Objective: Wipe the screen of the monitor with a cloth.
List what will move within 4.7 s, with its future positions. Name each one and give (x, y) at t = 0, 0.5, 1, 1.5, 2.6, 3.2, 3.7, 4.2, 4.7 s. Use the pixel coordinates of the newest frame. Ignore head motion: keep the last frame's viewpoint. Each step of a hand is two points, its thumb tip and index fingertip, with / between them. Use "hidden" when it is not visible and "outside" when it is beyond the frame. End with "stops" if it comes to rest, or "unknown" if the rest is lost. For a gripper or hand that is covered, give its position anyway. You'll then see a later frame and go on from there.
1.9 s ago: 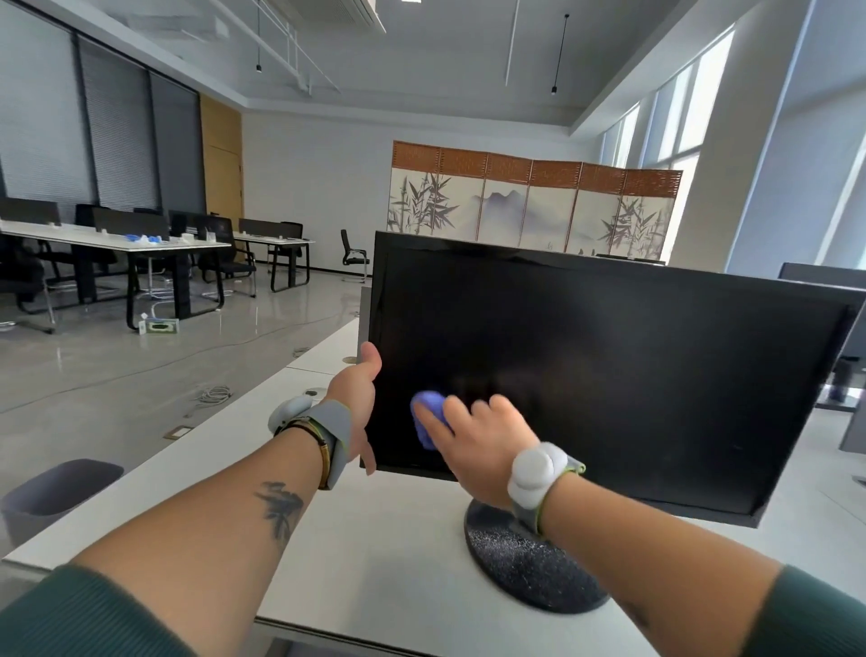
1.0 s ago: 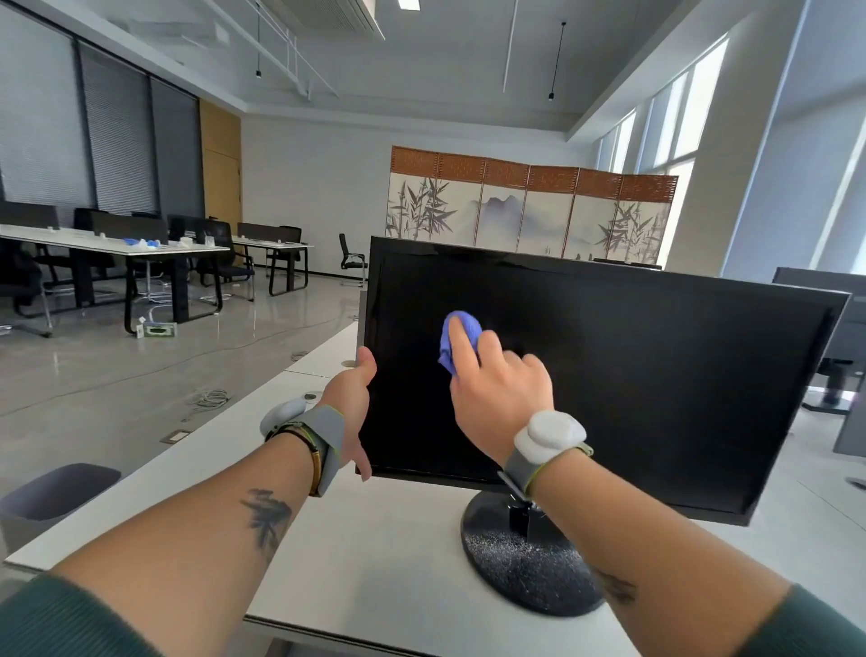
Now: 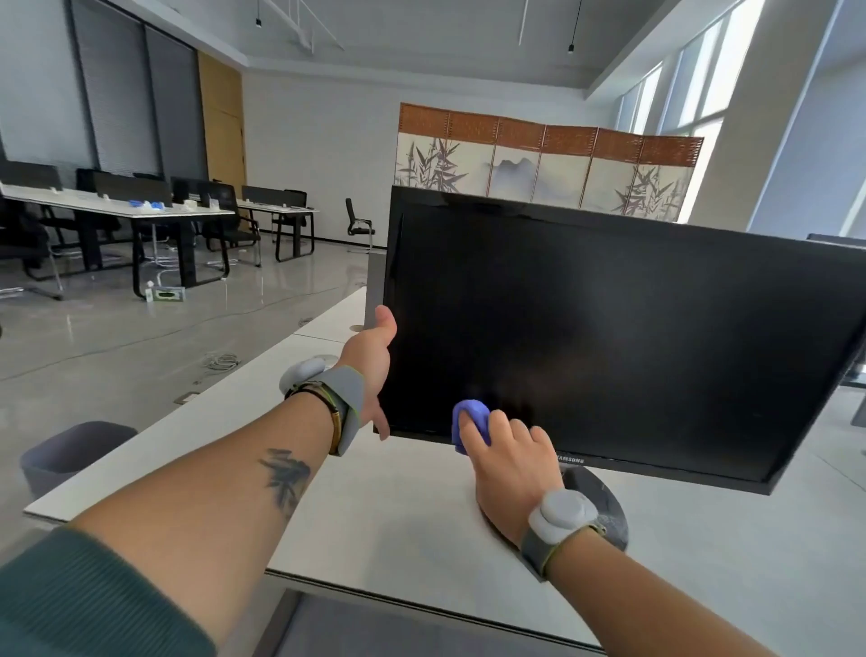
blue cloth: (470, 423) (487, 436) (488, 441) (542, 445) (558, 436) (607, 324) (592, 252) (569, 280) (566, 281)
left hand: (383, 312)/(375, 347) (389, 306)/(376, 337) (387, 324)/(377, 362) (383, 324)/(396, 356) (581, 208)/(541, 220) (581, 213)/(547, 225) (571, 207)/(548, 223) (591, 193)/(555, 225) (573, 203)/(550, 227)
right hand: (496, 465)/(477, 419) (507, 465)/(500, 456) (499, 484)/(490, 459) (560, 513)/(548, 475) (567, 467)/(556, 444) (595, 347)/(609, 329) (583, 292)/(597, 249) (577, 320)/(570, 264) (573, 321)/(562, 269)

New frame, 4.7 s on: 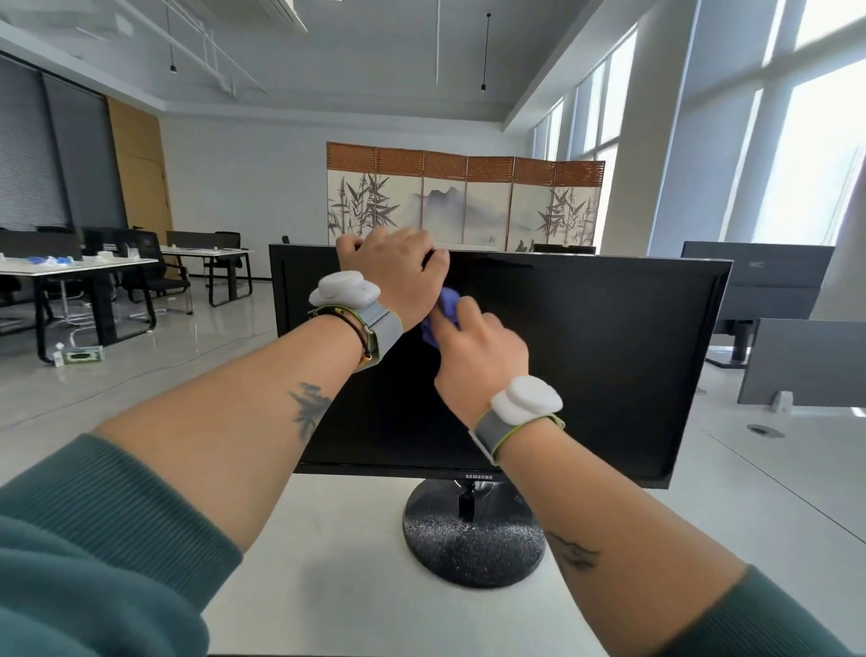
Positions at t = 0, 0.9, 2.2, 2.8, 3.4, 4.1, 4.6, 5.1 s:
blue cloth: (444, 313) (521, 337) (561, 292) (546, 315) (619, 293) (562, 315) (542, 300) (549, 306)
left hand: (436, 244)/(422, 266) (441, 253)/(425, 264) (442, 256)/(430, 267) (504, 244)/(469, 263) (561, 246)/(512, 271) (562, 245)/(519, 258) (563, 235)/(530, 269) (562, 247)/(526, 264)
right hand: (455, 349)/(440, 303) (531, 374)/(514, 322) (550, 310)/(563, 294) (541, 337)/(547, 317) (613, 305)/(624, 296) (561, 346)/(564, 314) (514, 334)/(528, 310) (534, 320)/(543, 307)

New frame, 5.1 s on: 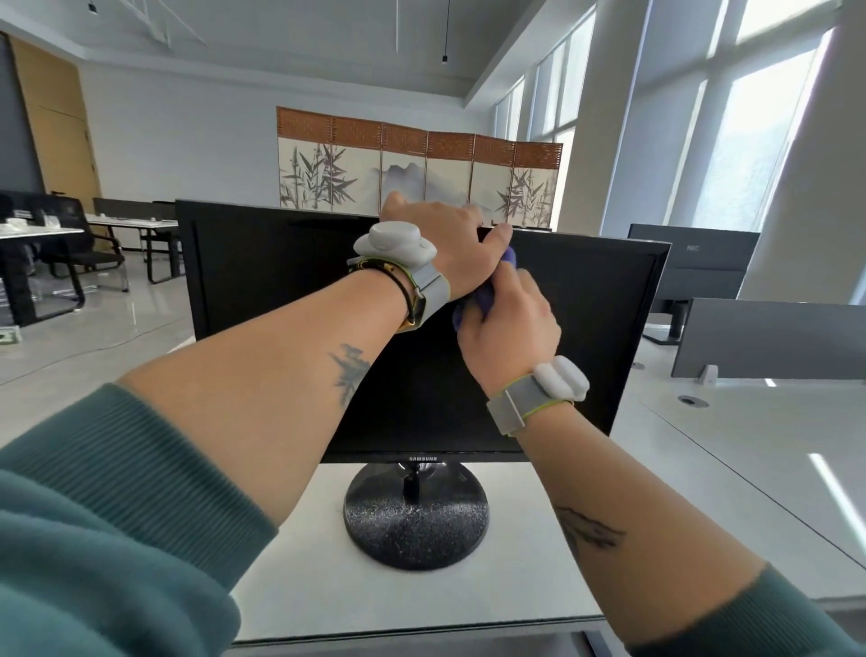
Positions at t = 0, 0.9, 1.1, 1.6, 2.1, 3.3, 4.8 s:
blue cloth: (492, 278) (568, 274) (472, 300) (557, 270) (489, 304) (580, 267) (607, 367)
left hand: (506, 216)/(472, 235) (513, 220)/(475, 234) (513, 219)/(475, 235) (510, 218)/(471, 230) (510, 220)/(474, 230) (509, 213)/(474, 235) (505, 235)/(465, 231)
right hand: (478, 292)/(488, 279) (559, 278)/(574, 268) (466, 300)/(476, 284) (548, 276)/(563, 272) (488, 327)/(494, 309) (566, 276)/(589, 259) (607, 386)/(616, 373)

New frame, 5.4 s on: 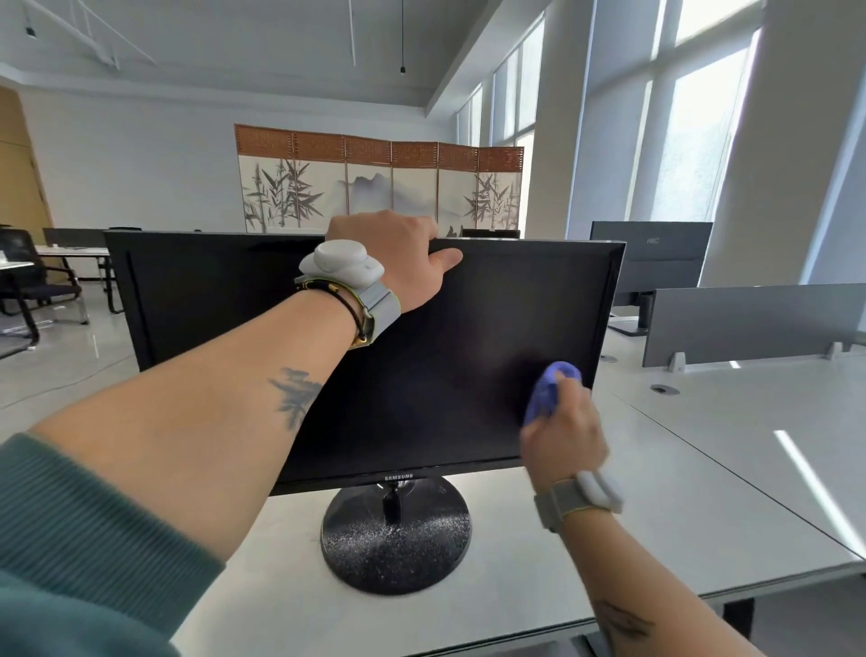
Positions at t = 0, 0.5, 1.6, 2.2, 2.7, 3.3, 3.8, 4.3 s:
blue cloth: (551, 389) (562, 381) (546, 468) (563, 453) (567, 455) (552, 363) (524, 335) (408, 474)
left hand: (462, 246)/(426, 243) (460, 244)/(422, 243) (463, 244)/(427, 240) (459, 240)/(419, 243) (461, 241)/(414, 249) (458, 242)/(418, 245) (459, 244)/(421, 243) (453, 229)/(421, 242)
right hand: (549, 408)/(553, 386) (563, 399)/(568, 381) (532, 485)/(541, 477) (568, 480)/(563, 463) (565, 479)/(569, 456) (548, 378)/(551, 357) (524, 353)/(526, 329) (418, 518)/(406, 491)

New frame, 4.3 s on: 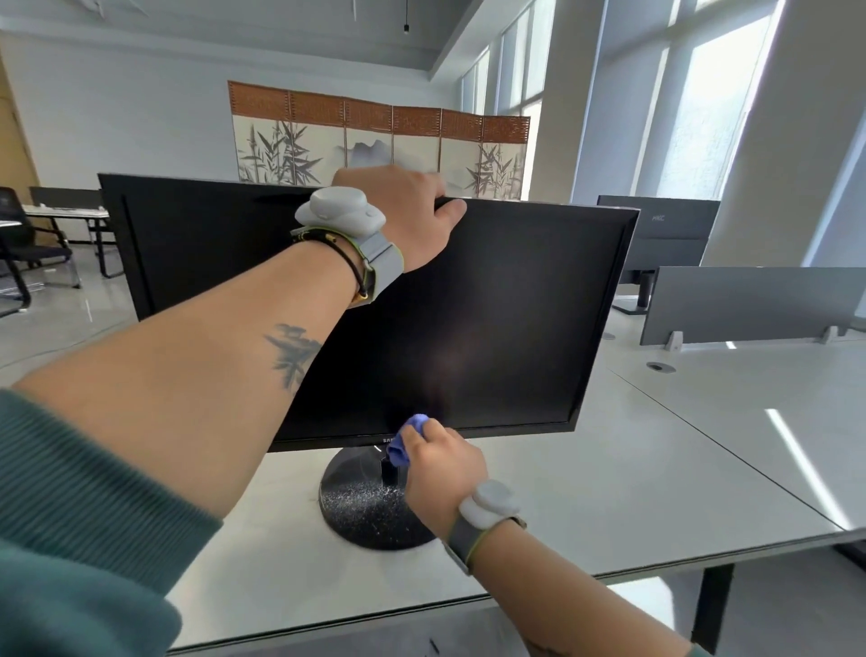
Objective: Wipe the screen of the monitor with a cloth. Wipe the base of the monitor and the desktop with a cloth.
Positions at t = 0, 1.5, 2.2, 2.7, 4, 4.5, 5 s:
blue cloth: (407, 439) (247, 453) (237, 444) (303, 443) (151, 535) (149, 509) (155, 500)
left hand: (462, 188)/(428, 202) (152, 375)/(195, 392) (172, 384)/(205, 391) (165, 379)/(199, 394) (60, 598)/(110, 541) (17, 598)/(111, 536) outside/(24, 527)
right hand: (416, 481)/(404, 455) (261, 488)/(245, 434) (252, 489)/(235, 439) (307, 485)/(298, 437) (152, 559)/(134, 517) (155, 525)/(147, 485) (135, 513)/(176, 483)

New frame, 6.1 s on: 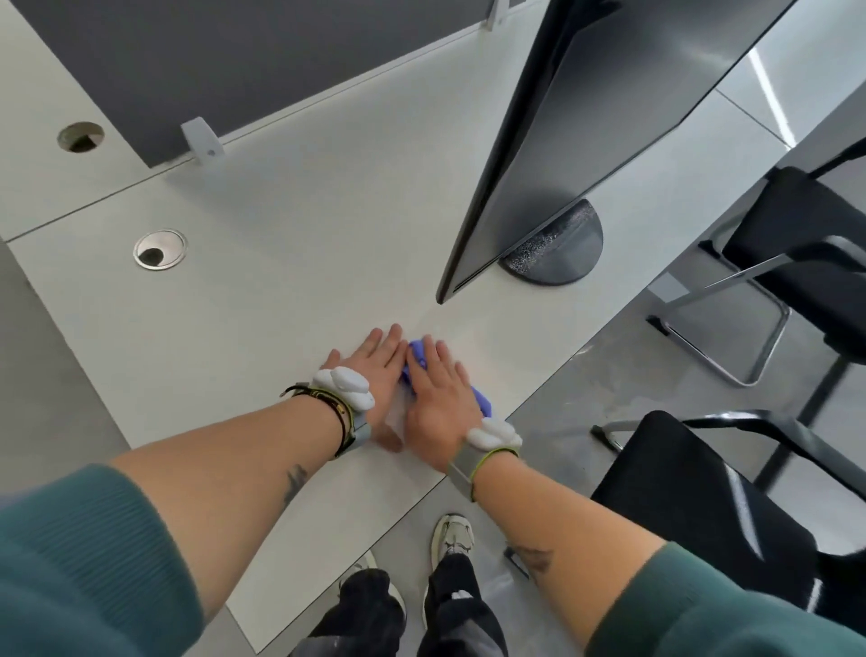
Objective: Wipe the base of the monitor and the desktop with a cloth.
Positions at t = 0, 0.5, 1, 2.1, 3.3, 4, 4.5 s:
blue cloth: (430, 368) (281, 427) (196, 533) (371, 412) (331, 302) (343, 373) (486, 333)
left hand: (406, 445)/(405, 337) (255, 400)/(238, 417) (170, 435)/(164, 455) (217, 538)/(213, 480) (132, 429)/(152, 377) (321, 405)/(342, 360) (452, 382)/(447, 335)
right hand: (416, 398)/(408, 344) (309, 454)/(279, 418) (222, 572)/(189, 538) (394, 441)/(371, 404) (311, 323)/(336, 291) (347, 409)/(335, 368) (510, 367)/(484, 332)

